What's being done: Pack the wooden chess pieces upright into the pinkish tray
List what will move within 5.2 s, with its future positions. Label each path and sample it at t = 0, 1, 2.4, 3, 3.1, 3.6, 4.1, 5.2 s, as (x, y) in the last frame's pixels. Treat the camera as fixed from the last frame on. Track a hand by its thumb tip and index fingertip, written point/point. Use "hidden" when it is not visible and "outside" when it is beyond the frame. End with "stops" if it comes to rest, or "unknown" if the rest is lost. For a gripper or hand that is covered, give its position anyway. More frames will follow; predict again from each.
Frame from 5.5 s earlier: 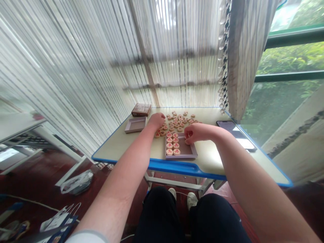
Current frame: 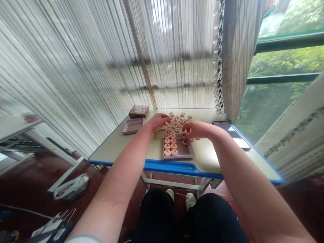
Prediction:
round wooden chess piece: hidden hidden hidden hidden (194, 129) (193, 129) (201, 146) (184, 142)
left hand: (172, 119)/(172, 120) (160, 128)/(160, 126) (171, 125)/(168, 124) (171, 126)/(167, 122) (170, 125)/(167, 122) (171, 123)/(169, 121) (169, 118)/(169, 116) (164, 125)/(164, 121)
right hand: (187, 138)/(182, 133) (189, 127)/(187, 126) (195, 132)/(194, 132) (197, 133)/(194, 131) (196, 132)/(196, 132) (193, 130)/(194, 128) (202, 148)/(202, 146) (186, 143)/(187, 139)

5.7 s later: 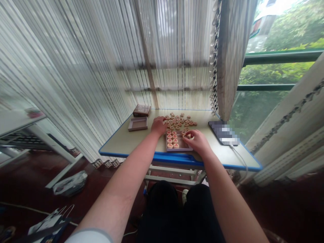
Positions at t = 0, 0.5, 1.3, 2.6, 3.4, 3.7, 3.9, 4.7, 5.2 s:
round wooden chess piece: hidden (195, 135) (196, 136) (185, 142) stops
right hand: (186, 138)/(186, 136) (200, 133)/(199, 127) (199, 137)/(196, 133) (185, 144)/(184, 143) (187, 144)/(184, 146) (187, 145)/(184, 146) (187, 144)/(185, 145) (187, 144)/(186, 145) (188, 143)/(185, 141)

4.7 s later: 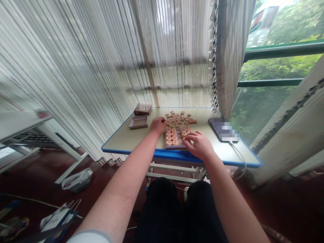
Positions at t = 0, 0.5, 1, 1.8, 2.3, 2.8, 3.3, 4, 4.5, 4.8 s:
round wooden chess piece: hidden hidden hidden hidden hidden hidden hidden (192, 125) (191, 125) (190, 135)
right hand: (186, 140)/(184, 142) (186, 140)/(183, 138) (194, 130)/(193, 128) (189, 120)/(186, 121) (192, 121)/(189, 119) (188, 123)/(189, 123) (191, 126)/(190, 124) (192, 126)/(190, 125) (192, 124)/(192, 122) (190, 137)/(189, 133)

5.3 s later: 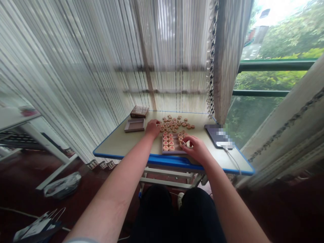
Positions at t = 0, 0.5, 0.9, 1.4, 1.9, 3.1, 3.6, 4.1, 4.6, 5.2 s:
round wooden chess piece: hidden hidden hidden hidden hidden hidden (183, 124) (183, 124) (184, 123) (181, 143)
right hand: (183, 145)/(182, 142) (183, 145)/(181, 143) (184, 146)/(181, 142) (184, 145)/(181, 143) (183, 145)/(181, 144) (180, 122)/(179, 122) (182, 127)/(184, 127) (183, 129)/(182, 127) (185, 124)/(183, 123) (184, 148)/(181, 143)

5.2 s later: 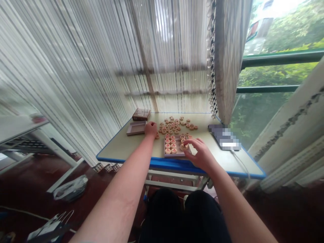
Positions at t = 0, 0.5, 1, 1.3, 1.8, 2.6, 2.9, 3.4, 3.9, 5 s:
round wooden chess piece: hidden hidden hidden hidden hidden hidden hidden hidden (170, 131) (178, 129)
left hand: (155, 124)/(156, 125) (155, 125)/(156, 125) (155, 125)/(156, 125) (155, 125)/(157, 125) (156, 125)/(157, 125) (156, 124)/(157, 125) (159, 125)/(161, 125) (167, 131)/(168, 131) (171, 132)/(170, 131) (176, 132)/(176, 128)
right hand: (186, 151)/(183, 146) (184, 153)/(182, 152) (185, 155)/(181, 155) (185, 158)/(180, 156) (187, 156)/(184, 155) (190, 154)/(185, 147) (191, 153)/(186, 147) (191, 152)/(187, 147) (192, 154)/(187, 150) (188, 145)/(187, 137)

